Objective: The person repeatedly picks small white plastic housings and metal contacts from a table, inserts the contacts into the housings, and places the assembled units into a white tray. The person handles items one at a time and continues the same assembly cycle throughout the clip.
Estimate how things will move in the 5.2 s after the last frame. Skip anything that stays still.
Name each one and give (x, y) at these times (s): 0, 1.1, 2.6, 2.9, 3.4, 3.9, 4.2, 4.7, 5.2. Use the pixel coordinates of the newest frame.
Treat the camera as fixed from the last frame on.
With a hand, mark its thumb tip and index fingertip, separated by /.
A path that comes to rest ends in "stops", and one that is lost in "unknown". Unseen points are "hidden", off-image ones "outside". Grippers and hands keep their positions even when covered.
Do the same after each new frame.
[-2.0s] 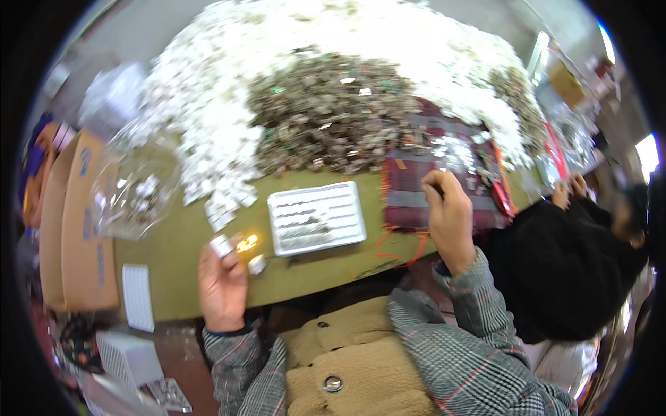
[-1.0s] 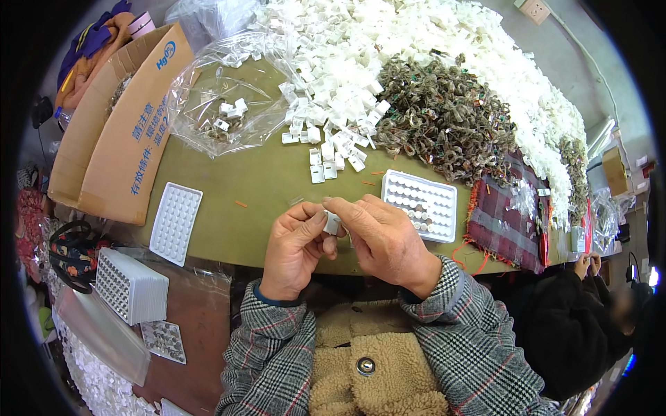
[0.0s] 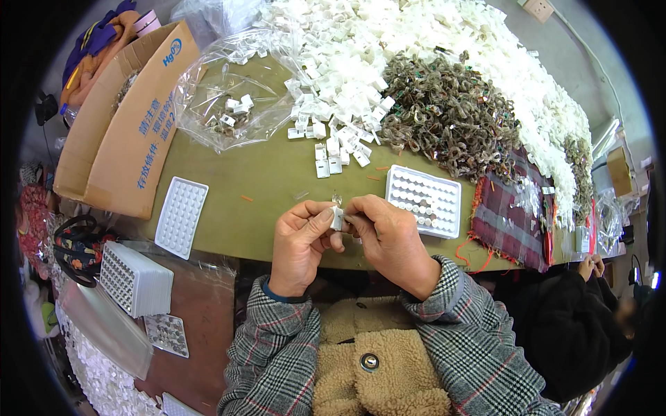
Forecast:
white plastic battery housing with light string: (337, 218) (333, 202) hidden hidden hidden hidden hidden hidden hidden
left hand: (323, 210)/(336, 207) (338, 207)/(331, 192) (521, 294)/(527, 297) (505, 291)/(524, 296) (474, 355)/(498, 351) (447, 380)/(458, 358) (469, 373)/(460, 365) (462, 334)/(452, 329) (496, 313)/(482, 319)
right hand: (352, 217)/(350, 206) (440, 262)/(438, 253) (520, 135)/(515, 126) (563, 146)/(562, 135) (530, 190)/(532, 199) (300, 384)/(301, 381) (313, 386)/(313, 383) (331, 389)/(330, 384) (397, 385)/(394, 374)

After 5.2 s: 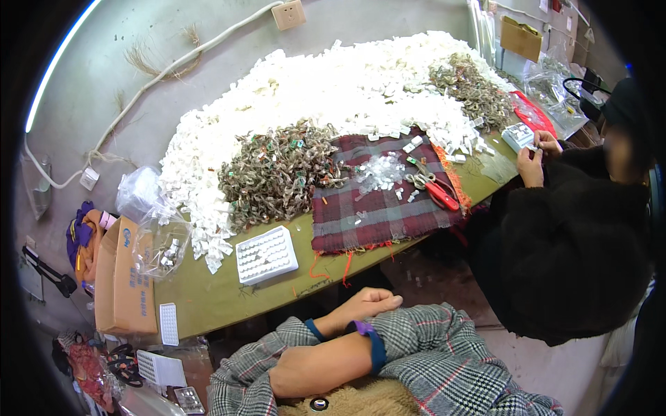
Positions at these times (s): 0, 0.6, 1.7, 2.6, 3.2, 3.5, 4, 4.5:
white hinged plastic housing: hidden hidden hidden hidden (210, 255) (201, 257) (236, 276) (242, 284)
coiled wire light string with contact board: hidden hidden (264, 266) (278, 298) (273, 291) (261, 277) (263, 285) (257, 293)
left hand: (402, 302)/(396, 314) (345, 169)/(343, 165) (269, 288)/(265, 280) (219, 239)/(217, 237) (208, 255)/(209, 258) (197, 255)/(200, 257) (236, 279)/(231, 271) (245, 293)/(246, 284)
right hand: (289, 392)/(289, 385) (320, 343)/(317, 336) (264, 266)/(263, 261) (279, 297)/(278, 294) (273, 289)/(274, 286) (260, 275)/(261, 271) (258, 277)/(258, 272) (253, 287)/(251, 284)

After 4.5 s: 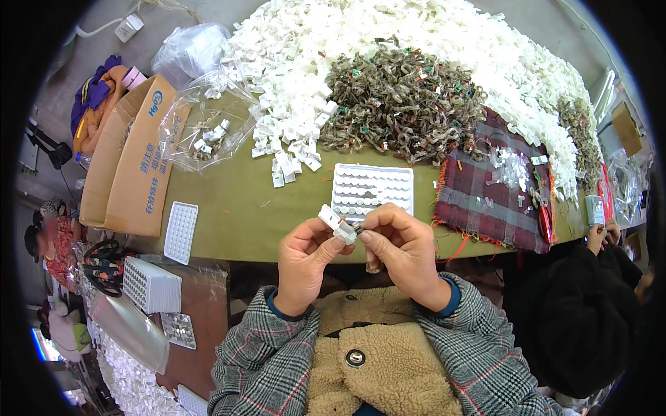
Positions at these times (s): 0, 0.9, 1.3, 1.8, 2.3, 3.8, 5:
white hinged plastic housing: (337, 224) (338, 232) (329, 239) (327, 252) (334, 269) (359, 234) (357, 234)
coiled wire light string with contact board: (365, 246) (346, 247) (343, 245) (353, 260) (355, 266) hidden hidden
silver button cell battery: hidden hidden hidden hidden hidden (382, 214) (358, 245)
left hand: (341, 238)/(342, 224) (334, 240)/(340, 230) (342, 247)/(338, 234) (343, 259)/(331, 249) (354, 275)/(339, 262) (360, 243)/(366, 231) (347, 246)/(358, 236)
right hand: (361, 237)/(360, 231) (352, 254)/(348, 238) (352, 259)/(350, 239) (359, 267)/(359, 253) (360, 268)/(362, 265) (390, 218)/(392, 210) (370, 247)/(363, 236)

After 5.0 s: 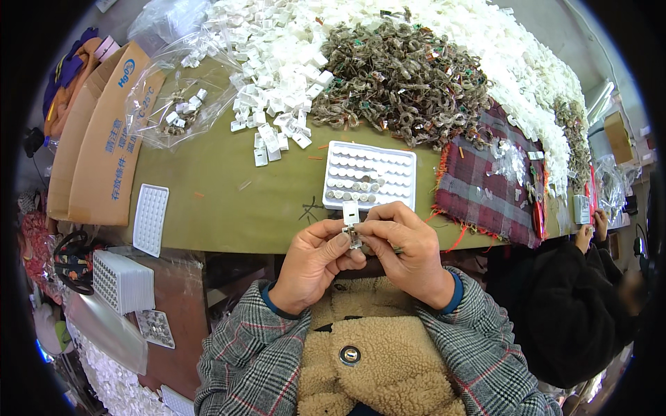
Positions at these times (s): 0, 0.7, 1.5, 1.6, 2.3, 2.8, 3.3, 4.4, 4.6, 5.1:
white hinged plastic housing: (352, 223) (353, 223) (335, 221) (335, 218) (347, 227) (342, 243) (352, 255) (395, 256) (381, 243) (360, 254)
coiled wire light string with contact board: hidden hidden (354, 229) (352, 226) (354, 238) (355, 248) hidden hidden hidden hidden
silver button cell battery: hidden hidden (379, 178) (382, 181) (350, 245) hidden hidden hidden hidden hidden
left hand: (341, 235)/(352, 225) (344, 243)/(357, 234) (335, 230)/(343, 223) (334, 228)/(344, 220) (338, 244)/(352, 237) (343, 254)/(351, 248) (338, 240)/(357, 246) (388, 245)/(397, 244) (368, 240)/(384, 228) (346, 251)/(363, 238)
right hand: (367, 238)/(360, 225) (366, 253)/(359, 236) (391, 198)/(381, 176) (392, 193)/(387, 179) (360, 250)/(355, 243) (378, 236)/(365, 229) (358, 269)/(357, 255) (477, 197)/(481, 196) (423, 238)/(426, 232) (377, 253)/(377, 247)

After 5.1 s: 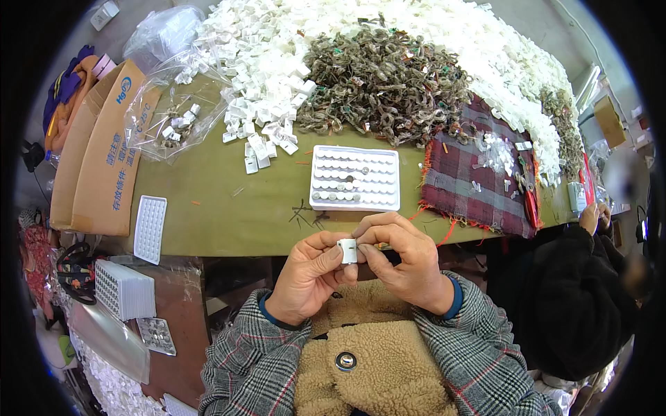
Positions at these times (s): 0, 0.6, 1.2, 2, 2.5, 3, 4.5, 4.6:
white hinged plastic housing: (348, 251) (354, 247) (258, 218) (250, 204) hidden hidden (289, 247) (286, 247)
white hinged plastic housing: hidden hidden (260, 141) (259, 186) (253, 184) (248, 194) (306, 231) (303, 230)
coiled wire light string with contact board: hidden hidden hidden (286, 137) (307, 44) (308, 49) (317, 245) (316, 245)
left hand: (334, 248)/(350, 235) (342, 247)/(353, 235) (244, 192)/(260, 196) (255, 191)/(270, 184) (246, 186)/(262, 181) (245, 197)/(257, 190) (306, 239)/(313, 232) (302, 239)/(310, 231)
right hand: (364, 248)/(363, 242) (367, 249)/(367, 243) (278, 157)/(279, 154) (289, 132)/(289, 125) (311, 38)/(305, 43) (319, 30)/(310, 41) (329, 252)/(321, 236) (327, 253)/(318, 237)

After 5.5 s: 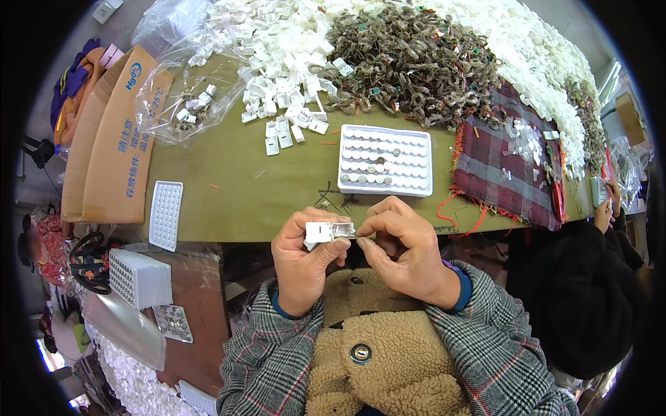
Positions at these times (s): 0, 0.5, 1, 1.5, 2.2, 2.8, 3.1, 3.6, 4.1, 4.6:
white hinged plastic housing: (310, 244) (311, 247) (320, 228) (336, 217) (341, 229) (339, 238) (341, 233) (346, 229) (339, 224) (341, 222)
white hinged plastic housing: (329, 231) (328, 233) (341, 207) (358, 201) (366, 203) (365, 210) (368, 206) (376, 210) (359, 211) (364, 203)
coiled wire light string with contact board: (353, 238) (354, 242) (367, 240) (379, 239) (379, 243) (380, 248) (381, 242) (383, 245) (385, 247) (390, 241)
silver button cell battery: hidden hidden hidden (392, 160) (367, 215) (365, 225) hidden hidden hidden hidden
silver button cell battery: (396, 152) (396, 152) (396, 152) (396, 152) (396, 152) (396, 152) (396, 152) (396, 152) (396, 152) (387, 194)
left hand: (347, 240)/(334, 226) (338, 241)/(338, 224) (334, 213)/(349, 203) (354, 206)/(366, 198) (360, 221)/(370, 209) (355, 227)/(371, 215) (358, 224)/(372, 212) (371, 226)/(379, 203) (360, 218)/(370, 208) (356, 213)/(371, 201)
right hand: (364, 245)/(365, 231) (353, 247)/(358, 242) (397, 190)/(397, 179) (401, 175)/(395, 160) (379, 229)/(375, 214) (384, 238)/(371, 221) (380, 223)/(374, 200) (389, 222)/(393, 208) (413, 166)/(413, 148) (396, 197)/(395, 188)

